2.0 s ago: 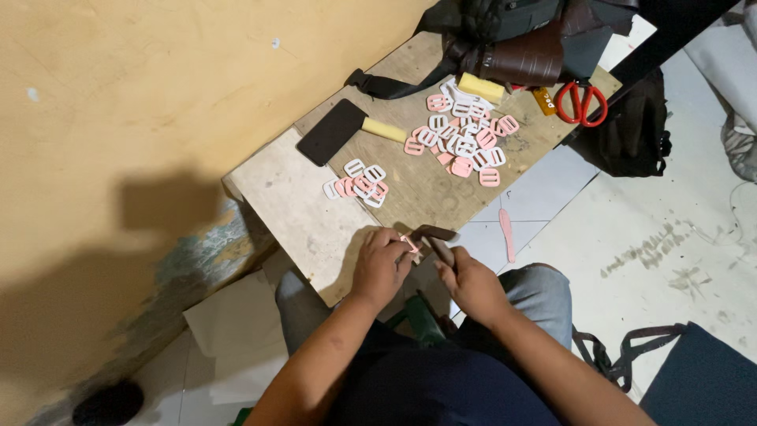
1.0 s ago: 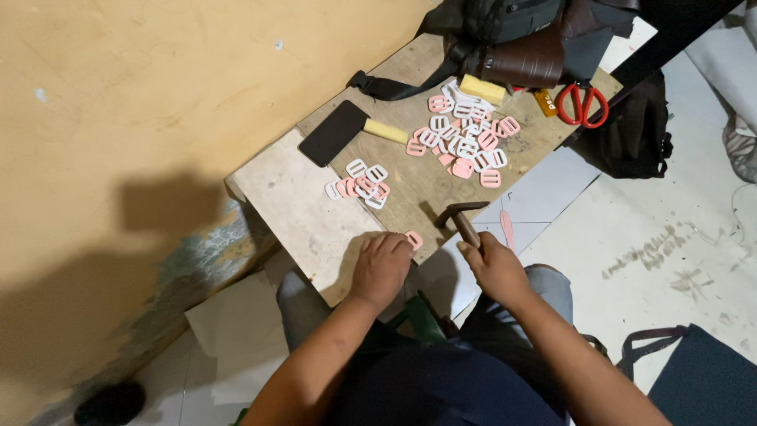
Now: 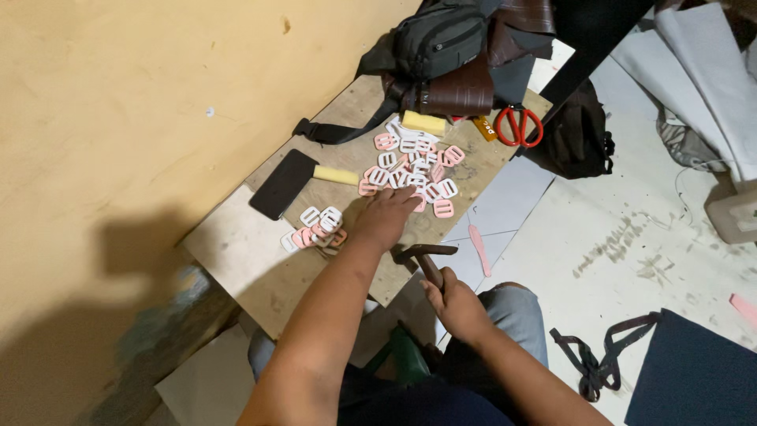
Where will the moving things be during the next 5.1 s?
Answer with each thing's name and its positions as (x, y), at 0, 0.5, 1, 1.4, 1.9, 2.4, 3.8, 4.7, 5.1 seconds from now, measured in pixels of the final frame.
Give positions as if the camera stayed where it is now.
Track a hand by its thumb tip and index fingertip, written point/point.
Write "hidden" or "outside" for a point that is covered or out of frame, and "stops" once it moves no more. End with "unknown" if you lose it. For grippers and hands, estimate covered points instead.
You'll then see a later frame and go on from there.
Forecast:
hammer with wooden handle: (429, 269) (427, 264) (421, 276) (417, 285) (425, 280) (422, 272) (407, 288) (418, 293) (416, 287)
pink and white slide buckle: (418, 204) (386, 218) (391, 293) (396, 309) (403, 304) (396, 301) (384, 288) (379, 283) (379, 289)
left hand: (398, 213)/(420, 199) (383, 227)/(383, 221) (389, 291)/(386, 288) (400, 305)/(398, 306) (402, 305)/(398, 298) (394, 299)/(390, 294) (376, 284)/(364, 284) (378, 280)/(374, 281) (376, 288)/(373, 279)
right hand: (424, 284)/(440, 285) (422, 281)/(437, 278) (399, 314)/(409, 289) (408, 316)/(410, 304) (410, 309)/(416, 300) (410, 304)/(409, 289) (406, 307)/(420, 296) (416, 312)/(432, 300) (416, 309)/(430, 300)

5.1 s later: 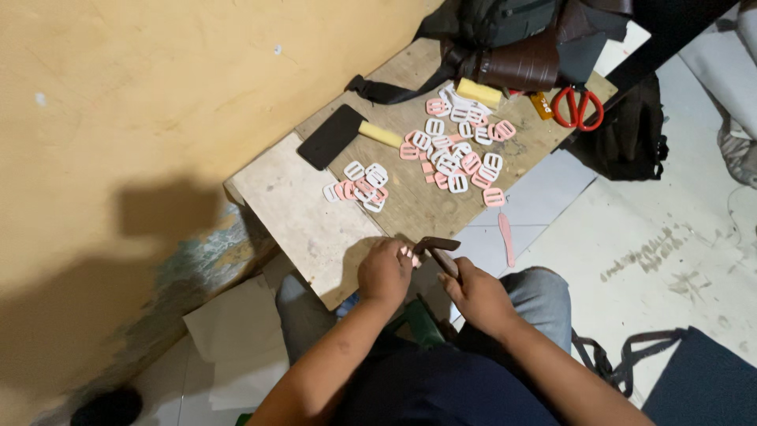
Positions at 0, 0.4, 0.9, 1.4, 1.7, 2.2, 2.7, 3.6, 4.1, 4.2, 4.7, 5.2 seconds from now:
left hand: (404, 255)/(402, 246) (417, 263)/(406, 247) (411, 268)/(405, 246) (414, 266)/(407, 245) (413, 264)/(412, 254) (411, 265)/(415, 260) (409, 269)/(413, 261) (406, 248)/(396, 256) (409, 253)/(396, 259) (408, 255)/(394, 258) (403, 251)/(400, 248) (404, 256)/(393, 250)

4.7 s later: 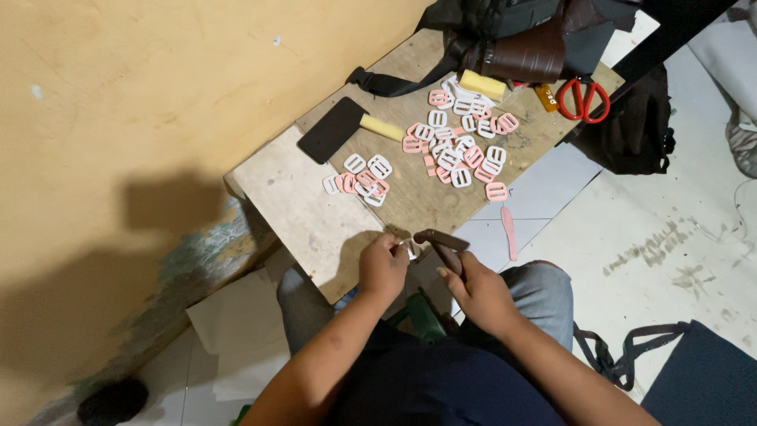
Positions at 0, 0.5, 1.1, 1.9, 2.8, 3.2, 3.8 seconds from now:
hammer with wooden handle: (447, 254) (441, 259) (442, 261) (445, 256) (436, 257) (447, 250) (460, 233)
pink and white slide buckle: (409, 248) (411, 252) (411, 251) (410, 249) (411, 244) (418, 243) (433, 243)
left hand: (405, 245)/(402, 242) (406, 249)/(395, 244) (403, 244)/(403, 235) (404, 246)/(401, 244) (402, 247)/(394, 244) (417, 255)/(409, 245) (425, 260)/(423, 242)
right hand: (443, 273)/(457, 269) (437, 278)/(452, 268) (437, 279)/(453, 272) (439, 274)/(456, 270) (435, 275)/(444, 256) (442, 271)/(456, 270) (459, 255)/(465, 219)

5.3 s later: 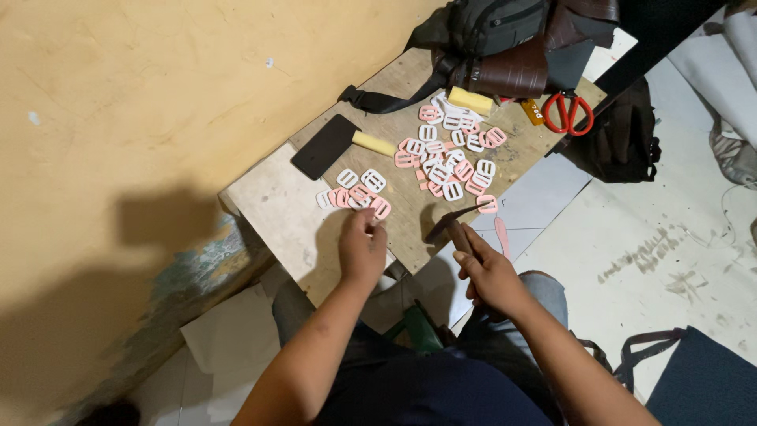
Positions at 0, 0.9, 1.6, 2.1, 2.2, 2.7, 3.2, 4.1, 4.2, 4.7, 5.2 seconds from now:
hammer with wooden handle: (459, 237) (434, 242) (433, 245) (433, 245) (433, 245) (438, 267) (436, 266) (443, 266) stops
pink and white slide buckle: (486, 205) (486, 205) (489, 201) (403, 263) (402, 261) (406, 260) (408, 259) (404, 259) (403, 259) (406, 255) (403, 262)
left hand: (381, 223)/(374, 211) (419, 268)/(409, 228) (418, 272)/(404, 234) (399, 261)/(403, 253) (396, 261)/(395, 253) (401, 252)/(395, 259) (398, 253)/(397, 256) (400, 259)/(402, 250) (396, 261)/(402, 247) (410, 269)/(403, 239) (402, 274)/(399, 246)
right hand: (457, 257)/(464, 226) (427, 244)/(438, 217) (483, 193)/(486, 198) (433, 263)/(456, 245) (425, 263)/(437, 256) (440, 290)/(450, 270) (443, 290)/(450, 272) (446, 292)/(456, 282) stops

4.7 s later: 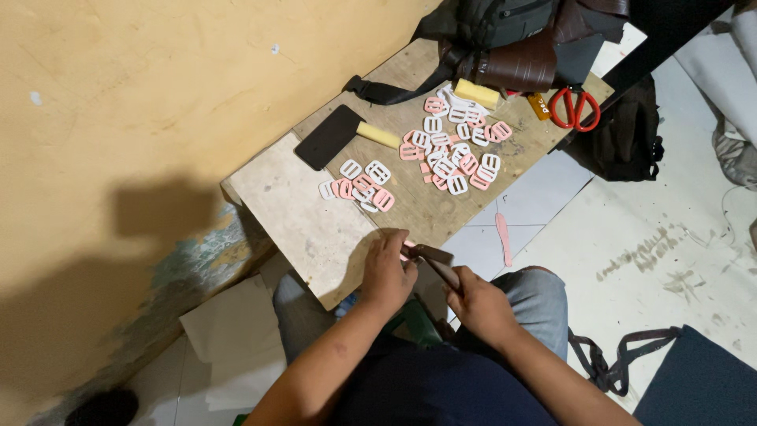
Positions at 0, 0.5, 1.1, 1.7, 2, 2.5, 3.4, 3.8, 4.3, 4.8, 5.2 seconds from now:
hammer with wooden handle: (441, 267) (443, 265) (436, 253) (438, 250) (446, 268) (444, 260) (440, 256) (447, 267) (448, 265) (450, 240) (452, 236)
pink and white slide buckle: (408, 248) (404, 255) (411, 250) (417, 248) (402, 245) (404, 252) (415, 253) (411, 252) (413, 258) (414, 255) (375, 195)
left hand: (411, 263)/(405, 232) (403, 268)/(401, 240) (403, 270)/(409, 257) (402, 262)/(406, 253) (400, 249)/(396, 247) (397, 248)/(396, 241) (409, 259)/(407, 248) (412, 261)/(408, 257) (410, 267)/(414, 260) (409, 270)/(410, 262) (376, 207)/(372, 202)
right hand: (445, 291)/(453, 277) (444, 287)/(456, 277) (437, 278)/(447, 262) (440, 278)/(449, 265) (443, 287)/(458, 276) (445, 284)/(455, 268) (439, 274)/(450, 262) (447, 289)/(457, 279) (443, 282)/(455, 269) (449, 265)/(453, 258) (447, 258)/(449, 257)

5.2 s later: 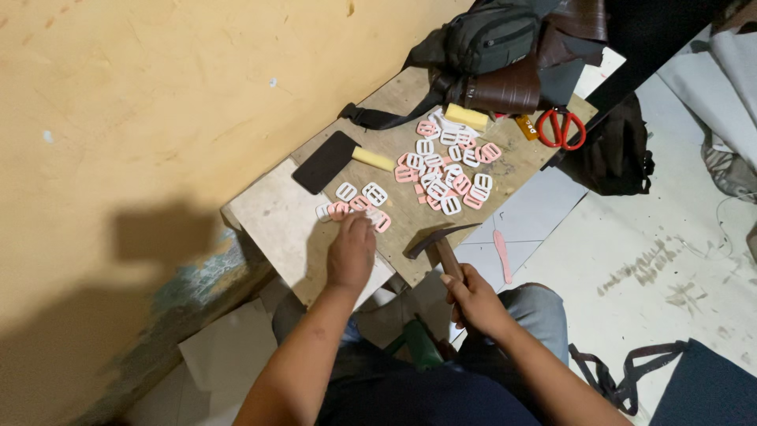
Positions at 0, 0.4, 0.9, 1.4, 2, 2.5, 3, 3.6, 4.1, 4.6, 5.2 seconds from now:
hammer with wooden handle: (447, 254) (446, 254) (438, 247) (438, 247) (438, 247) (440, 252) (440, 277) (441, 275) (430, 274) (420, 266) (437, 279)
pink and white slide buckle: hidden hidden hidden (453, 205) (405, 261) (408, 263) (408, 263) (404, 265) stops
left hand: (373, 228)/(370, 223) (377, 245)/(362, 219) (388, 270)/(375, 246) (390, 270)/(378, 250) (400, 288)/(392, 251) (401, 277)/(398, 252) (403, 281)/(396, 254) (404, 282)/(393, 259) (404, 280)/(390, 256) (401, 279)/(388, 262) (399, 281)/(396, 258)
right hand: (446, 277)/(447, 275) (440, 269)/(445, 282) (473, 198)/(480, 187) (468, 199)/(474, 194) (414, 258)/(419, 252) (433, 272)/(450, 270) (443, 301)/(456, 288) (440, 297)/(455, 288) (439, 299)/(444, 278) (429, 287)/(438, 270) (440, 302)/(449, 290)

